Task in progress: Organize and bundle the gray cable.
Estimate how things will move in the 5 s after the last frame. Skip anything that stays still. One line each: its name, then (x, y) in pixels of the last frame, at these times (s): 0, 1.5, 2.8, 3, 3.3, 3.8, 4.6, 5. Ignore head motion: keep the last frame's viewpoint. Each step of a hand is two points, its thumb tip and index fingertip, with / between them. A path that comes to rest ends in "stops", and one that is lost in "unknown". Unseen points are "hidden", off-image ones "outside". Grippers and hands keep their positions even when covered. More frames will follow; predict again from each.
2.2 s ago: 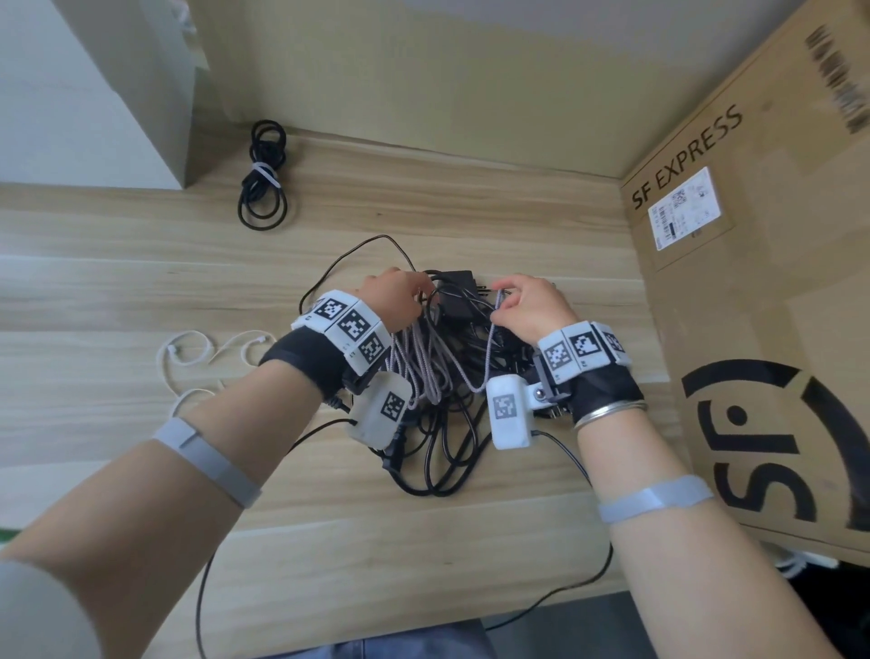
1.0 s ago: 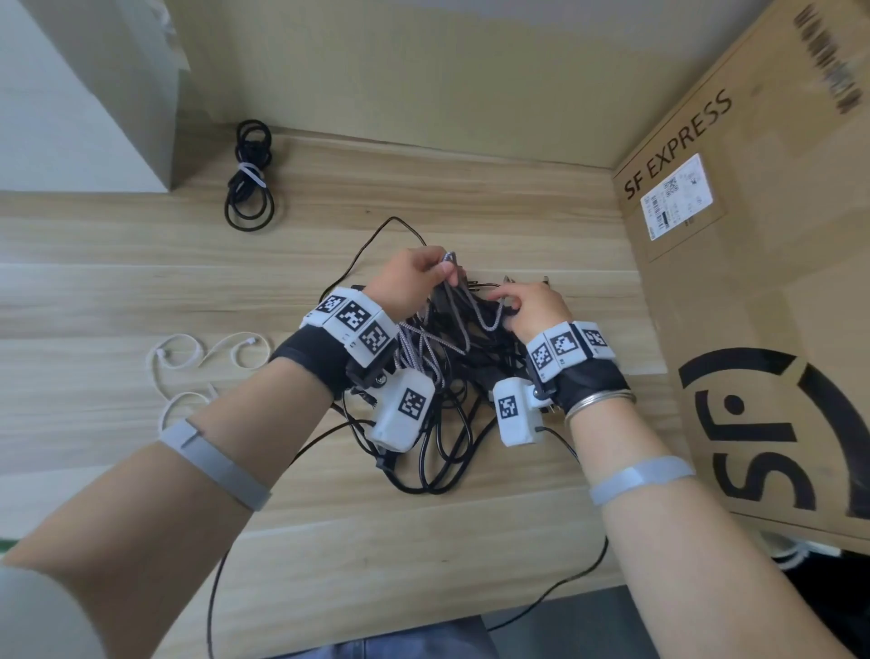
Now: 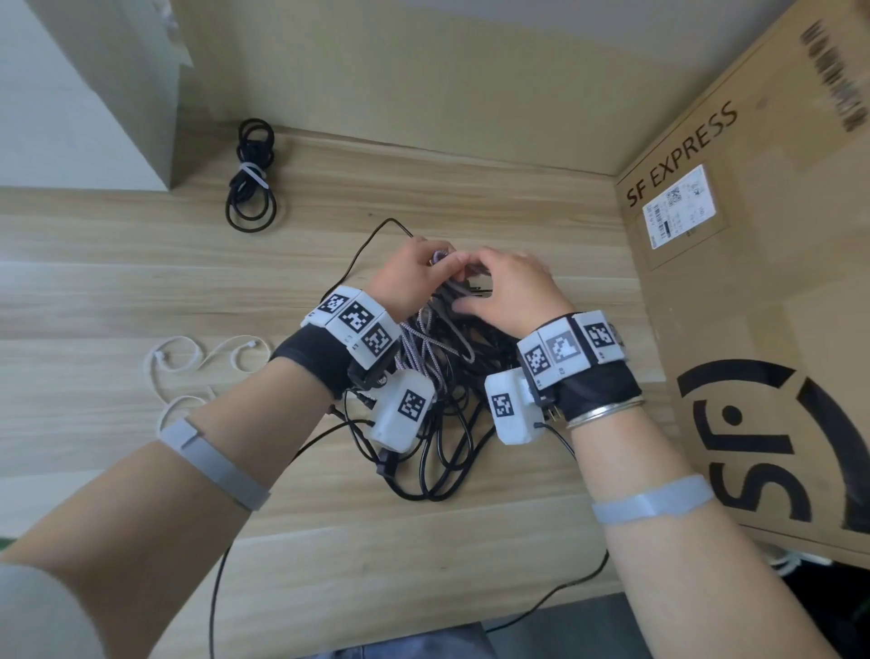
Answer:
gray braided USB cable: (438, 323) (465, 335) (462, 344) (452, 340) (444, 328) (420, 342) (420, 338) (439, 332)
left hand: (466, 253)/(461, 272) (447, 311)/(477, 276) (478, 289)/(481, 266) (465, 280)/(466, 284) (448, 260)/(448, 264) (437, 244)/(434, 244) (420, 256)/(425, 273) (405, 311)/(411, 307)
right hand: (449, 295)/(461, 267) (492, 290)/(475, 301) (470, 289)/(460, 327) (465, 299)/(459, 333) (491, 301)/(483, 314) (445, 288)/(438, 300) (440, 281)/(437, 299) (458, 269)/(458, 289)

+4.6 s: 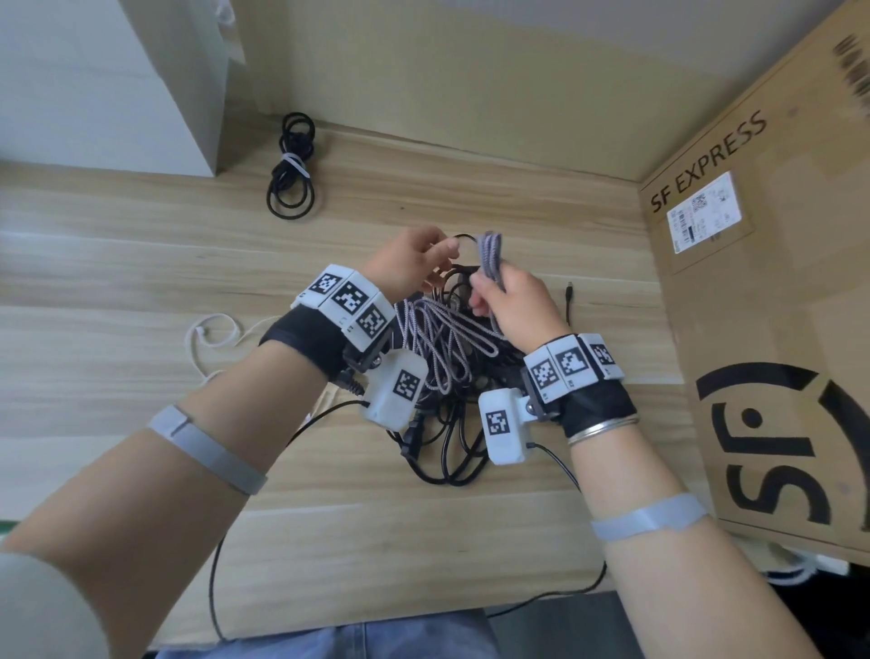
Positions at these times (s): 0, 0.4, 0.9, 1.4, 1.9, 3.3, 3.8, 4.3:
gray braided USB cable: (451, 323) (469, 319) (456, 324) (453, 315) (470, 312) (471, 300) (498, 290) (475, 304)
left hand: (456, 245)/(459, 261) (436, 298)/(441, 295) (446, 287)/(449, 254) (465, 256)/(462, 258) (425, 284)/(437, 285) (460, 271)/(457, 264) (440, 283)/(442, 277) (452, 272)/(455, 281)
right hand: (474, 269)/(469, 286) (492, 258)/(491, 277) (473, 280)/(478, 304) (448, 307)/(464, 288) (473, 278)/(474, 266) (444, 297)/(448, 290) (480, 285)/(486, 295) (446, 308)/(463, 294)

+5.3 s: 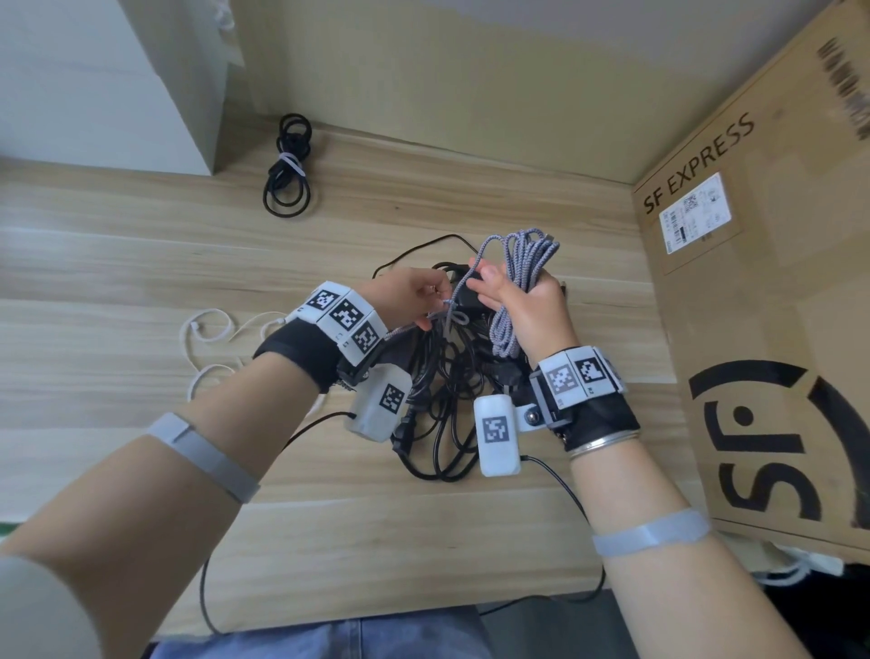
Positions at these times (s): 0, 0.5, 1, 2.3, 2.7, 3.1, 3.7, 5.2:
gray braided USB cable: (519, 279) (548, 267) (570, 260) (589, 263) (535, 262) (524, 269) (501, 284) (488, 282)
left hand: (443, 298)/(446, 305) (450, 329)/(431, 311) (458, 294)/(439, 309) (450, 290)/(420, 242) (437, 317)/(444, 301) (454, 317)/(448, 303) (428, 310)/(458, 275) (438, 305)/(445, 300)
right hand: (483, 269)/(476, 268) (504, 269)/(513, 271) (530, 258)/(544, 264) (564, 264)/(583, 246) (499, 253)/(509, 255) (488, 262)/(498, 275) (476, 280)/(488, 275) (470, 275)/(468, 259)

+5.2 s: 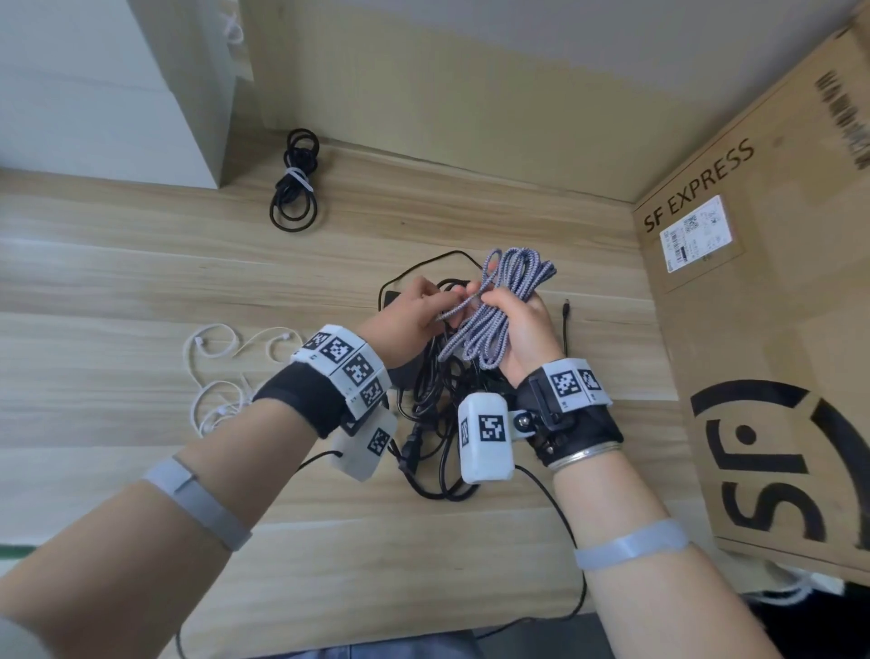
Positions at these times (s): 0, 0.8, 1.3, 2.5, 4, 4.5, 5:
gray braided USB cable: (498, 302) (452, 307) (367, 293) (259, 284) (367, 288) (401, 299) (385, 338)
white cable tie: hidden hidden hidden (287, 357) (400, 297) (397, 292) (407, 302)
left hand: (448, 323)/(454, 318) (459, 343)/(455, 289) (375, 323)/(384, 301) (278, 294)/(266, 312) (385, 292)/(372, 313) (411, 313)/(388, 302) (378, 310)/(390, 293)
right hand: (481, 295)/(478, 278) (422, 293)/(425, 281) (344, 276)/(347, 276) (300, 363)/(295, 360) (411, 299)/(403, 295) (400, 293)/(409, 308) (419, 294)/(413, 307)

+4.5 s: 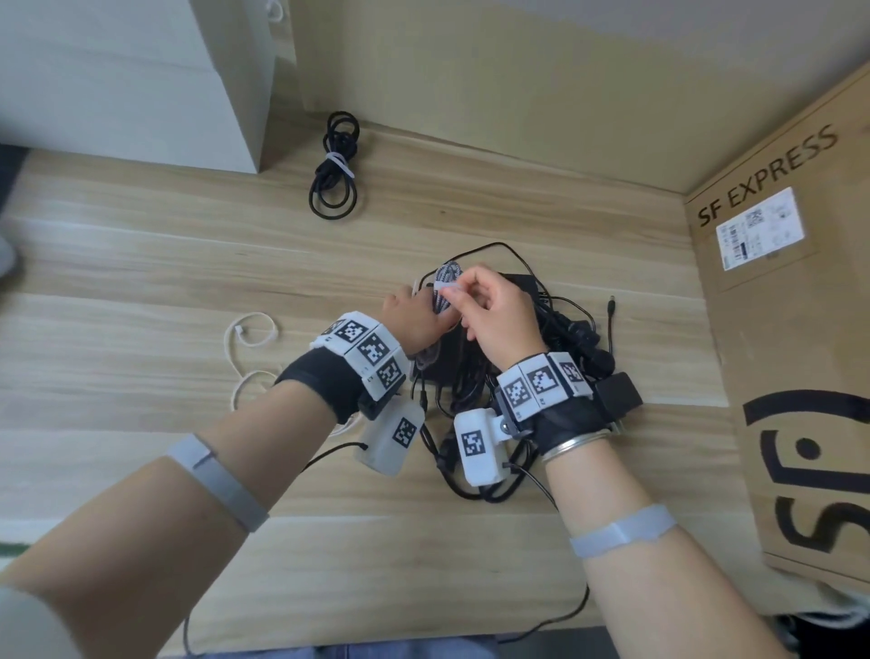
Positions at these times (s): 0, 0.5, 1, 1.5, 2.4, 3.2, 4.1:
gray braided USB cable: (443, 292) (427, 333) (421, 332) (417, 330) (428, 330) (435, 330) (429, 298)
left hand: (454, 307)/(429, 294) (421, 304)/(433, 286) (429, 301)/(426, 301) (429, 301)/(424, 301) (448, 317)/(445, 305) (439, 316)/(435, 311) (431, 291)/(418, 287)
right hand: (446, 287)/(456, 303) (465, 288)/(458, 301) (452, 296)/(449, 310) (448, 294)/(443, 305) (437, 296)/(445, 319) (438, 300)/(447, 331) (453, 282)/(454, 298)

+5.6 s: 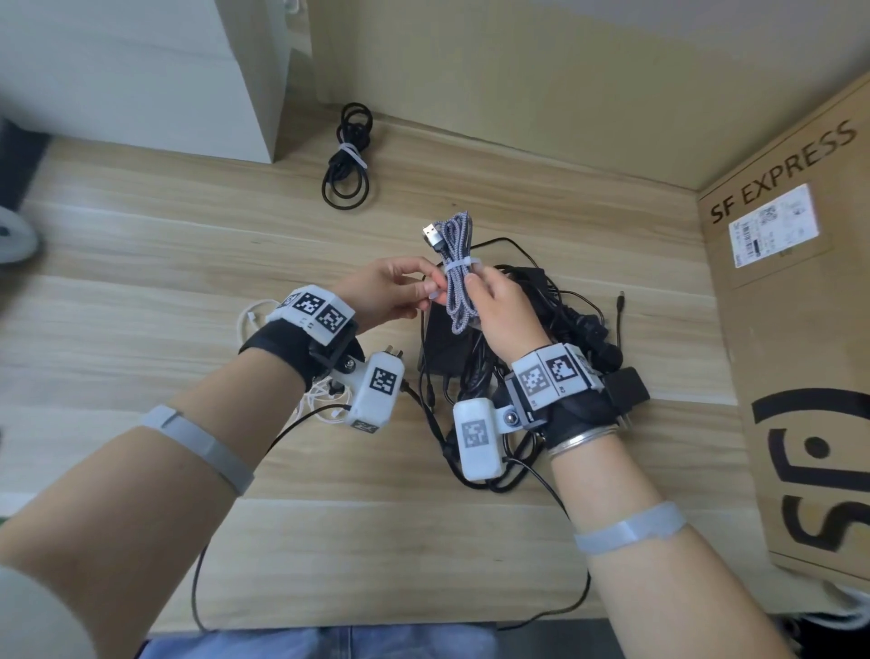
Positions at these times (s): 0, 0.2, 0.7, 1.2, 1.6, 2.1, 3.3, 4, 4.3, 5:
gray braided USB cable: (457, 269) (453, 277) (455, 294) (460, 301) (458, 304) (459, 302) (442, 287) (440, 189) (431, 150) (403, 141)
white cable tie: (457, 264) (453, 273) (455, 287) (460, 295) (460, 300) (459, 298) (448, 285) (440, 182) (431, 145) (403, 141)
left hand: (436, 288)/(444, 287) (428, 273)/(434, 271) (447, 275)/(436, 278) (453, 288)/(440, 287) (452, 300)/(437, 294) (442, 289)/(445, 296) (436, 289)/(430, 261) (435, 189)/(441, 171) (434, 171)/(437, 137) (393, 163)/(393, 145)
right hand: (459, 272)/(445, 269) (459, 285)/(441, 277) (460, 300)/(443, 287) (465, 308)/(446, 296) (467, 312)/(449, 301) (471, 308)/(453, 296) (453, 299)/(437, 278) (444, 216)/(427, 185) (431, 178)/(417, 156) (402, 166)/(412, 141)

